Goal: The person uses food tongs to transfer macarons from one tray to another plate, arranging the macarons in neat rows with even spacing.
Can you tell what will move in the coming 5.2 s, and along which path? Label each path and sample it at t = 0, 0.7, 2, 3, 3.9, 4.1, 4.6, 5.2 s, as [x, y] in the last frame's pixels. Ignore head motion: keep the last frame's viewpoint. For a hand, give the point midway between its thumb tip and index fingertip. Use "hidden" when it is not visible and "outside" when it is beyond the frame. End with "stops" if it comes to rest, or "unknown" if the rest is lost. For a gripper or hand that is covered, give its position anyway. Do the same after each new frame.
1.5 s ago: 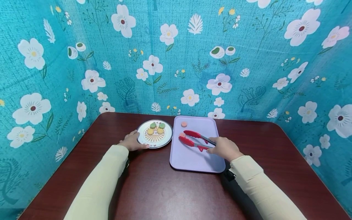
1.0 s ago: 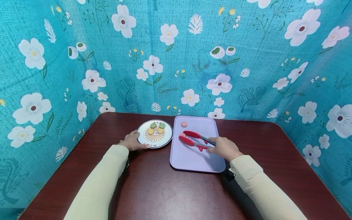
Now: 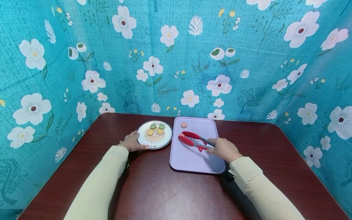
red-tipped food tongs: [198, 141] [196, 140] [192, 138] [187, 137] [183, 138] [182, 138] [179, 139] [174, 141]
pink macaron: [182, 136] [180, 133] [175, 131] [169, 130] [166, 131] [164, 131] [160, 133] [157, 135]
right hand: [211, 147] [210, 146] [205, 144] [199, 143] [195, 143] [194, 144] [190, 144] [186, 145]

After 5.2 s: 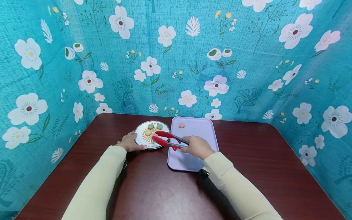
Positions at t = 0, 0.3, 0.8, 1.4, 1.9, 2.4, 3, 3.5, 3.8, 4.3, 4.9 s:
red-tipped food tongs: [172, 141] [170, 140] [168, 141] [165, 142] [163, 142] [163, 142] [162, 142] [161, 142] [161, 142] [163, 142] [166, 142]
pink macaron: [155, 135] [153, 136] [150, 137] [148, 138] [147, 138] stops
right hand: [184, 145] [181, 146] [179, 146] [176, 146] [174, 146] [173, 146] [173, 146] [172, 147] [172, 147] [173, 148] [178, 146]

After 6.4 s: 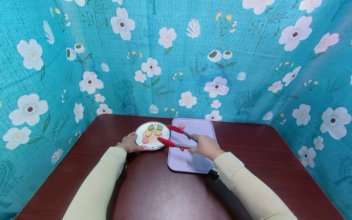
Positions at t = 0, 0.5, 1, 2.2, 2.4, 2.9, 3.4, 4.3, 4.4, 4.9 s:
red-tipped food tongs: [180, 138] [185, 137] [188, 136] [194, 133] stops
right hand: [193, 144] [196, 143] [199, 141] [205, 138] stops

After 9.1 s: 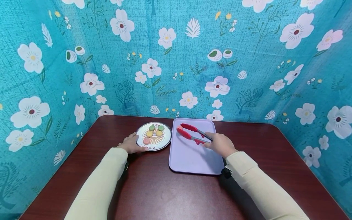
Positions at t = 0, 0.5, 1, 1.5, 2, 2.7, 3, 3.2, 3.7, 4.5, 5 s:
red-tipped food tongs: [196, 135] [194, 136] [192, 136] [189, 137] [186, 138] [181, 141] [180, 141] [179, 141] [178, 143] stops
pink macaron: [180, 127] [177, 128] [174, 128] [172, 130] [168, 132] [163, 135] [162, 135] [162, 136] [160, 137] stops
right hand: [208, 140] [206, 141] [203, 141] [201, 142] [197, 144] [193, 147] [191, 146] [191, 146] [189, 147] stops

